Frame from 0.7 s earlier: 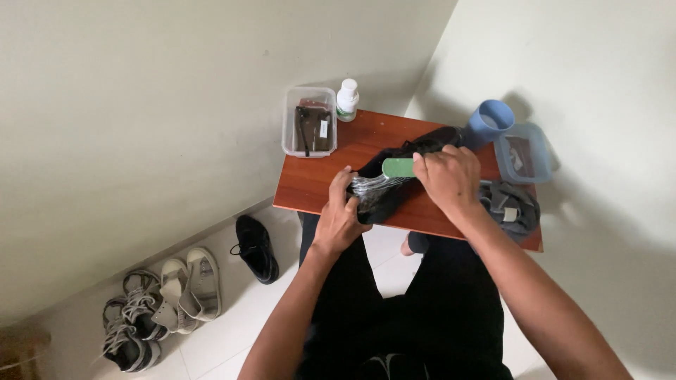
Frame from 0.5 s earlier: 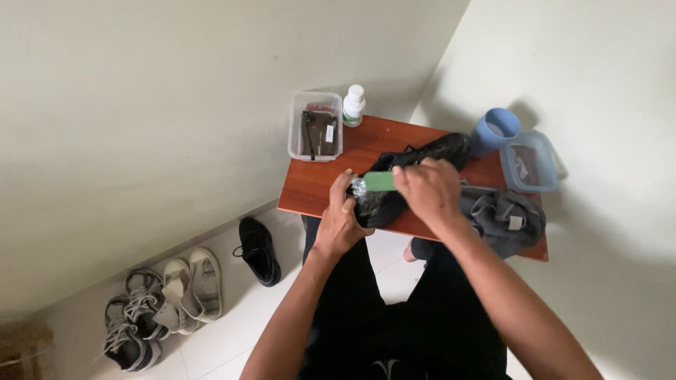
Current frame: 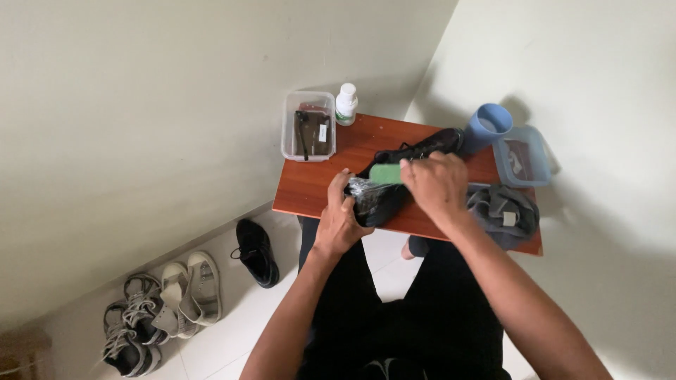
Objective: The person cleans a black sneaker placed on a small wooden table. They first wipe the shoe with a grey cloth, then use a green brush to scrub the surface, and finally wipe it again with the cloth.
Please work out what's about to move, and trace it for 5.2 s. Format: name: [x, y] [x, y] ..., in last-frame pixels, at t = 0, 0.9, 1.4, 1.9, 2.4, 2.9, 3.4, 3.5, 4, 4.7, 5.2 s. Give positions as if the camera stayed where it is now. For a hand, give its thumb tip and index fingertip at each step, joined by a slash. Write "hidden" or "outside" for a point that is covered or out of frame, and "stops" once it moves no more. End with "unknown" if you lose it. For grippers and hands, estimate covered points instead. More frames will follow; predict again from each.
green scrub brush: [394, 173] [401, 178] [377, 189] [386, 182] [401, 175] [374, 213] [405, 185] [380, 207] [375, 197] [389, 179] [371, 187]
left hand: [372, 219]/[351, 201] [368, 222]/[351, 204] [371, 220]/[354, 204] [373, 221]/[353, 204] [374, 217]/[353, 201] [371, 219]/[349, 198] [374, 222]/[346, 195] [376, 222]/[348, 196] [372, 225]/[348, 176] [374, 219]/[352, 201] [376, 219]/[352, 205]
right hand: [397, 167]/[415, 184] [404, 169]/[424, 183] [385, 176]/[402, 190] [395, 173]/[416, 188] [403, 174]/[422, 189] [388, 196]/[407, 204] [405, 182]/[424, 193] [392, 194]/[410, 203] [380, 189]/[399, 198] [395, 170]/[414, 191] [386, 175]/[404, 193]

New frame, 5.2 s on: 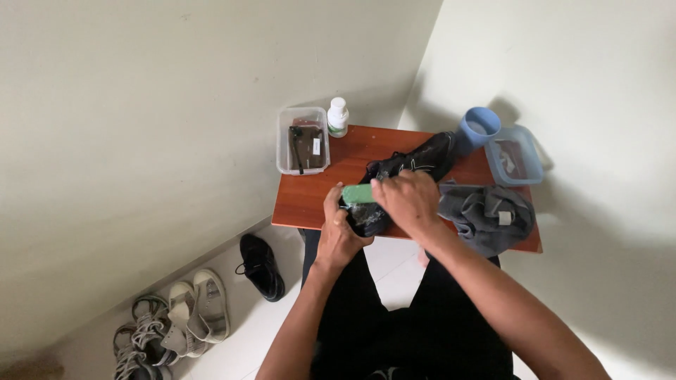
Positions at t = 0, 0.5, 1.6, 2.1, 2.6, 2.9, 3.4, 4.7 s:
green scrub brush: [365, 193] [385, 181] [373, 222] [386, 197] [361, 203] [360, 203] [401, 178] [398, 194]
right hand: [379, 180]/[398, 197] [389, 175]/[407, 197] [381, 208]/[400, 214] [392, 186]/[411, 195] [372, 190]/[392, 200] [371, 190]/[391, 202] [407, 170]/[424, 191] [402, 185]/[416, 199]

